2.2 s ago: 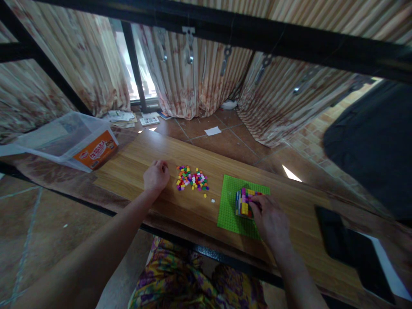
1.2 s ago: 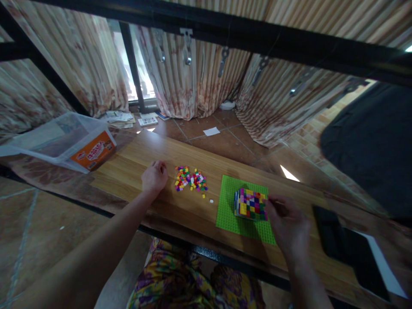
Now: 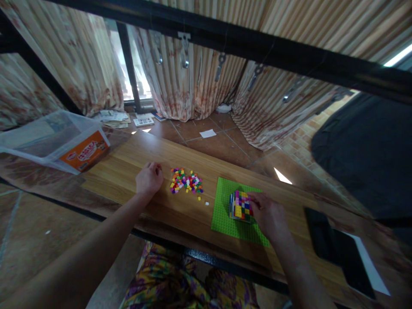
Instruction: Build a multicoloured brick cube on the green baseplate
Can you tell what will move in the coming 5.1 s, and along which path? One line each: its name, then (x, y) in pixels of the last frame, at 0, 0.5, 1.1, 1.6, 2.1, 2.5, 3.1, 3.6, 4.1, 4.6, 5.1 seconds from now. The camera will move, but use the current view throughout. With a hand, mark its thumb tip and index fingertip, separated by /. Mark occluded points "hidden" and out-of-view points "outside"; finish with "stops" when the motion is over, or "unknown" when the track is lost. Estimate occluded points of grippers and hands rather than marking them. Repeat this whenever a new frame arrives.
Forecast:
small white brick: (207, 203) (207, 203) (207, 203) (207, 203) (207, 203) (225, 205) (259, 207) (253, 201) (251, 200) hidden hidden
right hand: (251, 200)/(245, 196) (252, 201)/(246, 195) (254, 196)/(255, 193) (248, 196)/(249, 193) (227, 213)/(220, 210) (210, 205)/(204, 206) (259, 209)/(254, 206) (255, 200)/(248, 203) (253, 201)/(249, 199) (259, 204)/(254, 200) (259, 211)/(251, 203)

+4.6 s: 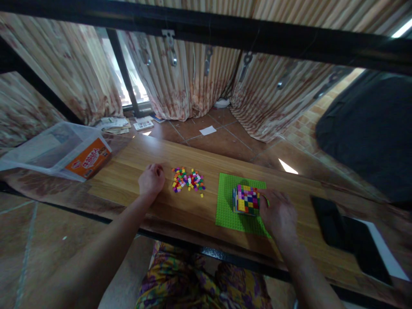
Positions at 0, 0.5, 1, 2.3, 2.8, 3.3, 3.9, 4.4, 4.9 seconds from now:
right hand: (262, 196)/(256, 193) (263, 203)/(254, 196) (250, 197)/(245, 191) (198, 182)/(196, 181) (203, 184)/(200, 187) (259, 194)/(259, 194) (255, 192)/(256, 194) (257, 192)/(258, 189) (256, 191)/(257, 190)

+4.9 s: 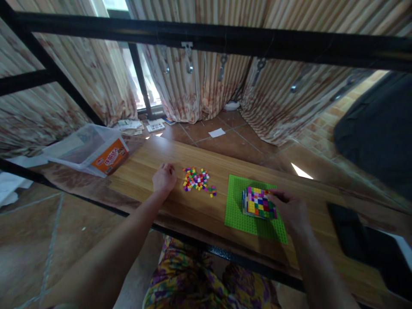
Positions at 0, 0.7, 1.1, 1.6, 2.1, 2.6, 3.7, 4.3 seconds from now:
right hand: (266, 194)/(267, 192) (212, 198)/(212, 197) (210, 197)/(207, 200) (246, 211)/(241, 208) (272, 206)/(270, 204) (209, 199)/(204, 201) (272, 207)/(266, 201) (258, 197)/(254, 196)

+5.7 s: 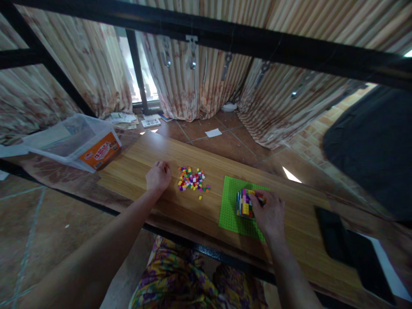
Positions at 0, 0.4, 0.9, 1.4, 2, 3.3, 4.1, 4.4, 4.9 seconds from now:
right hand: (251, 193)/(253, 194) (262, 200)/(257, 196) (203, 192)/(200, 191) (202, 193)/(200, 194) (198, 192)/(197, 194) (254, 199)/(252, 198) (256, 196)/(255, 198) (252, 193)/(254, 195) (250, 192)/(253, 190)

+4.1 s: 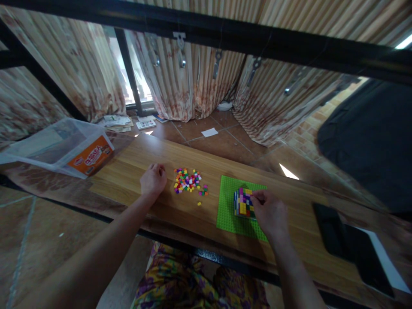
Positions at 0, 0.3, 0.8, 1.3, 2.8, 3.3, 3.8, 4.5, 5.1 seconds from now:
small purple brick: hidden hidden hidden hidden hidden hidden (196, 200) (205, 202) (197, 194)
right hand: (254, 196)/(252, 198) (249, 193)/(251, 194) (248, 192)/(250, 189) unknown

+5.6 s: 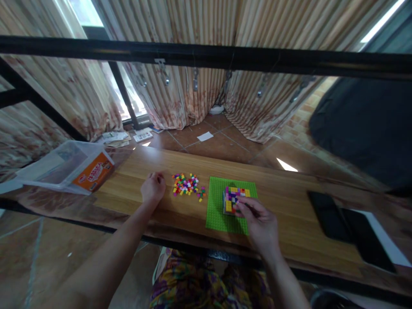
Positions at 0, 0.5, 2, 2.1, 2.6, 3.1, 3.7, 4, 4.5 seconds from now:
small purple brick: (237, 199) (251, 199) (237, 192) (237, 192) (240, 192) hidden hidden hidden hidden
right hand: (241, 203)/(237, 200) (252, 200)/(251, 197) (240, 194)/(234, 190) (240, 194)/(235, 190) (241, 195)/(237, 190) (246, 200)/(239, 191) (245, 201)/(241, 192) (214, 212)/(207, 209) (201, 202)/(197, 206)

